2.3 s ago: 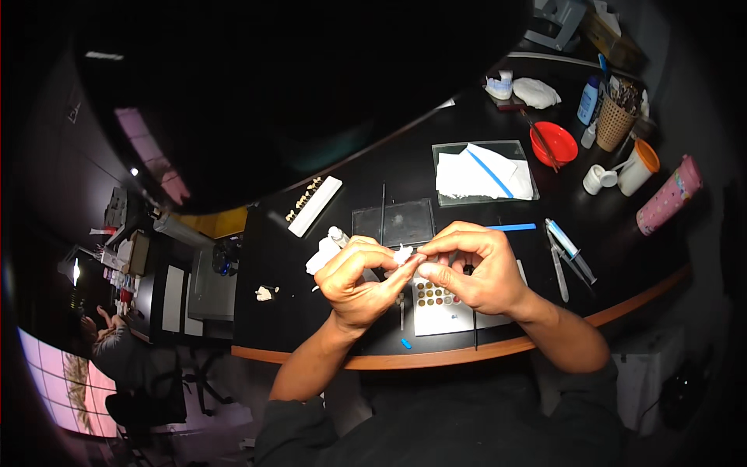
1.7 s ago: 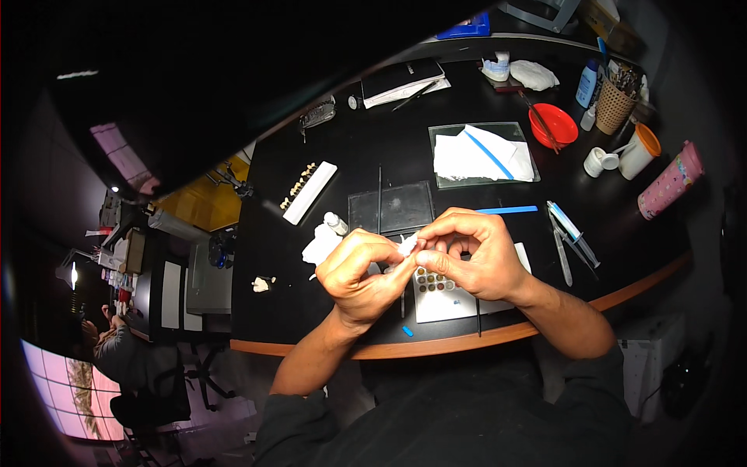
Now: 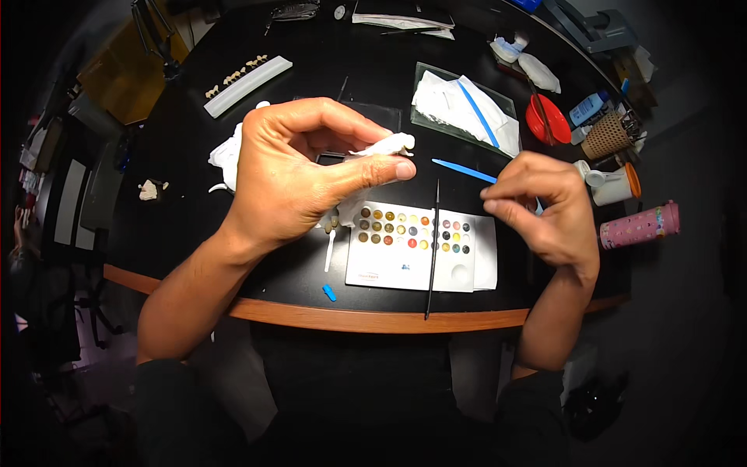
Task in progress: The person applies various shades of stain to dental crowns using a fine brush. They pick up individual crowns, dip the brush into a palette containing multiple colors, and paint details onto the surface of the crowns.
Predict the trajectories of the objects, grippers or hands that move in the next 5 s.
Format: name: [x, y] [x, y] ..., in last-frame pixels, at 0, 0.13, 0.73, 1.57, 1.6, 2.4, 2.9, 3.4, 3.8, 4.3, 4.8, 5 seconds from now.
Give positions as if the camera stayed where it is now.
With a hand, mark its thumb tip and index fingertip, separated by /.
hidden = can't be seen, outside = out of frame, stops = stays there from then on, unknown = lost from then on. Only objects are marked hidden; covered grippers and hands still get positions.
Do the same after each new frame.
dental crown on tissue-wrapped holder: [383, 147] [381, 148] [383, 160] [394, 164] [395, 164] [393, 193] [394, 189] [395, 184] [396, 192] [414, 186] [420, 194] [422, 196]
fine black brush: [433, 249] [433, 249] [431, 251] [552, 151] [553, 160] [510, 254] [487, 274] [473, 282] [473, 283] [488, 274] [485, 278] [491, 274]
left hand: [391, 171]/[384, 143] [393, 170]/[385, 143] [383, 168]/[378, 152] [387, 174]/[372, 166] [386, 175]/[371, 168] [416, 206]/[384, 198] [419, 198]/[383, 194] [417, 199]/[382, 184] [412, 206]/[385, 190] [415, 208]/[405, 188] [409, 196]/[397, 181] [411, 199]/[398, 183]
right hand: [492, 204]/[487, 193] [474, 224]/[465, 216] [453, 220]/[437, 214] [503, 181]/[508, 165] [507, 182]/[513, 167] [470, 231]/[492, 235] [444, 232]/[468, 242] [429, 241]/[451, 250] [427, 242]/[449, 252] [444, 235]/[468, 241] [439, 241]/[463, 246] [447, 235]/[467, 238]

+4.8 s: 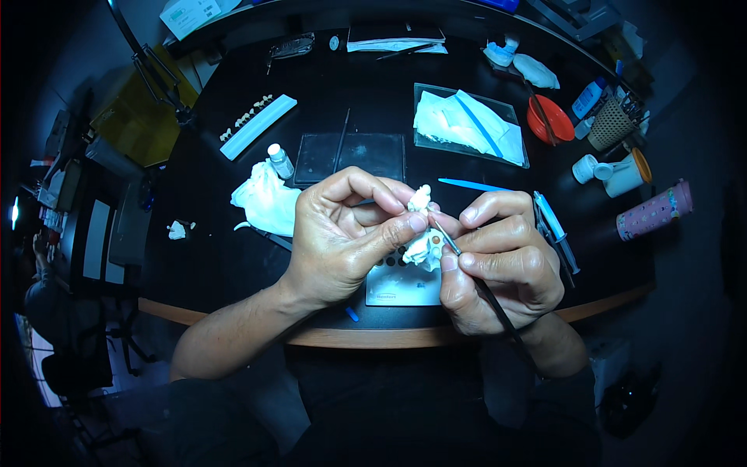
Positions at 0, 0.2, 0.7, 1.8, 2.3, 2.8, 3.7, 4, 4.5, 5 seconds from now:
fine black brush: [484, 290] [490, 285] [497, 286] [495, 289] [493, 289] [494, 289] [494, 279] [492, 272] stops
right hand: [442, 259]/[461, 262] [448, 253]/[464, 254] [457, 252]/[466, 245] [448, 245]/[464, 248] [448, 247]/[465, 248] [446, 247]/[464, 247] [448, 244]/[465, 242] [446, 235]/[464, 236] [446, 237]/[461, 235] [450, 242]/[464, 241]

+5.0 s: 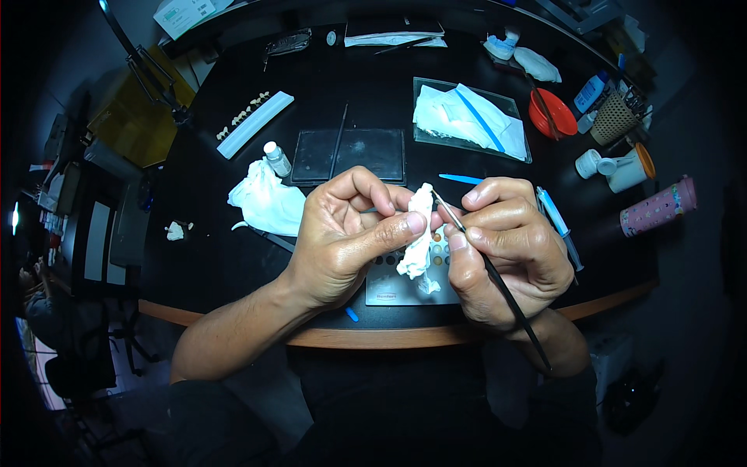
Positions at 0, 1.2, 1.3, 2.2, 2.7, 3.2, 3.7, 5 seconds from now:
dental crown on tissue-wrapped holder: [418, 231] [419, 225] [420, 224] [419, 226] [411, 233] [405, 237] [402, 244] [408, 243]
fine black brush: [494, 274] [525, 281] [526, 281] [524, 282] [536, 251] [527, 242] [526, 244] [530, 255]
left hand: [407, 221]/[389, 207] [413, 238]/[374, 221] [413, 238]/[376, 222] [415, 236]/[379, 224] [410, 231]/[385, 212] [401, 214]/[402, 200] [399, 212]/[413, 199] [401, 220]/[408, 204]
right hand: [451, 243]/[466, 242] [475, 254]/[494, 256] [475, 255]/[493, 257] [474, 253]/[492, 257] [489, 226]/[503, 224] [485, 221]/[498, 216] [478, 223]/[495, 222] [482, 230]/[500, 226]

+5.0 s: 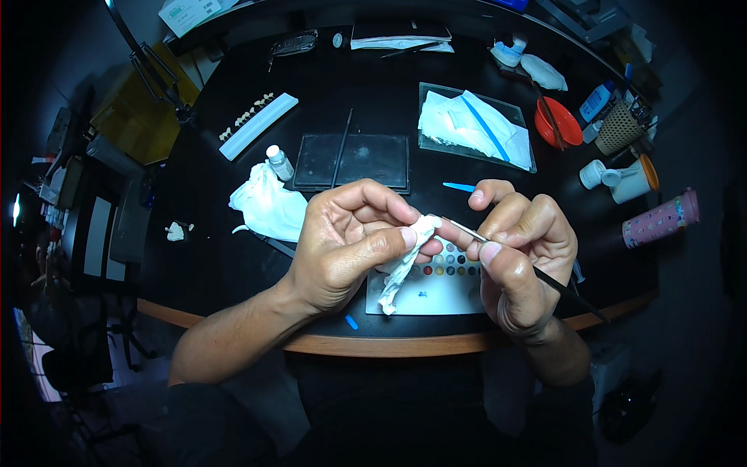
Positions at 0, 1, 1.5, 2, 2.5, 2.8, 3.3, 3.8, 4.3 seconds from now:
dental crown on tissue-wrapped holder: [409, 253] [410, 254] [421, 244] stops
left hand: [402, 231]/[410, 215] [405, 235]/[405, 215] [410, 247]/[402, 219] [414, 258]/[401, 227] unknown
right hand: [483, 243]/[501, 239] [478, 255]/[500, 260] [496, 250]/[513, 245] [495, 256]/[513, 251] stops

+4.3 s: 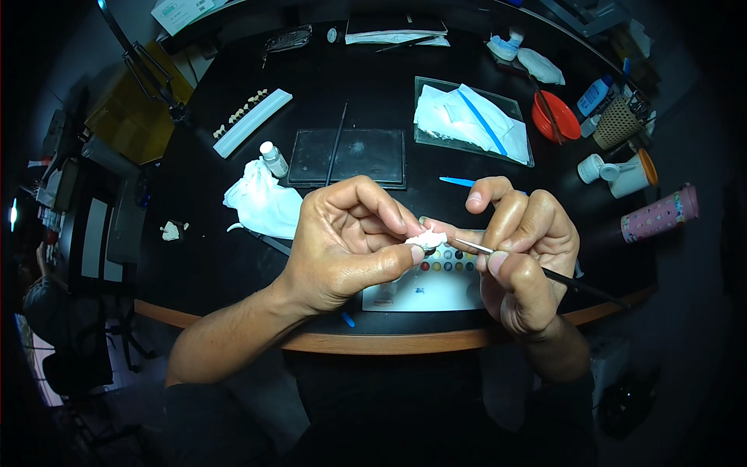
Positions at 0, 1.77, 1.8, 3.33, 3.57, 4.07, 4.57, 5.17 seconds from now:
dental crown on tissue-wrapped holder: [421, 243] [396, 255] [397, 255] [347, 200] [304, 162] [296, 157] [253, 131] [214, 125]
fine black brush: [539, 271] [528, 292] [529, 291] [494, 264] [496, 308] [501, 309] [446, 319] [446, 319]
left hand: [413, 255]/[395, 225] [394, 228]/[401, 213] [395, 227]/[401, 212] [326, 153]/[342, 140] [280, 120]/[297, 114] [272, 115]/[287, 105] [228, 97]/[240, 87] [182, 92]/[204, 81]
right hand: [495, 250]/[512, 249] [470, 265]/[489, 272] [470, 265]/[490, 272] [510, 266]/[507, 254] [508, 274]/[502, 260] [512, 279]/[501, 258] [547, 272]/[541, 250] [558, 249]/[551, 232]

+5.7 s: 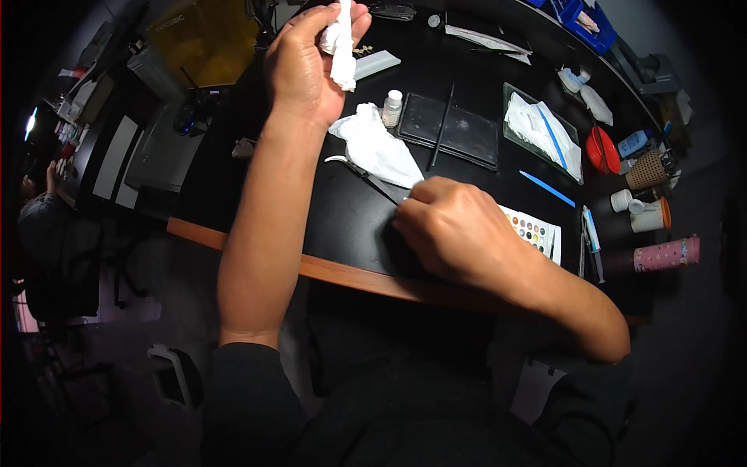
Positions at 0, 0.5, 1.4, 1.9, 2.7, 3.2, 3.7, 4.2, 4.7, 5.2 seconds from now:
dental crown on tissue-wrapped holder: [341, 39] [380, 53] [302, 40] [178, 133] [186, 146] [297, 183] [316, 190] [325, 209] [336, 208] [345, 212]
black curved-tip tweezers: [372, 181] [380, 189] [397, 207] [352, 218] [358, 221] stops
small beige honeycomb firing tray piece: [243, 148] [243, 148] [243, 148] [243, 148] [284, 153] [381, 204] stops
blue and white syringe: [592, 235] [592, 235] [592, 235] [592, 235] [592, 235] [592, 235] [591, 229] [602, 232] [474, 278] [395, 271]
left hand: [321, 8]/[335, 7] [373, 21]/[365, 20] [286, 12]/[298, 6] [153, 108]/[159, 101] [153, 124]/[177, 95] [271, 155]/[274, 139] [295, 167]/[297, 152] [311, 179]/[308, 172] [325, 187]/[320, 172] [343, 184]/[337, 176]
right hand: [418, 227]/[420, 223] [376, 187]/[387, 177] [417, 225]/[416, 210] [365, 227]/[372, 212] [291, 160]/[277, 111] [393, 217]/[376, 179] [599, 247]/[602, 244] [607, 247]/[611, 246] [507, 258]/[511, 257] [410, 233]/[390, 196]

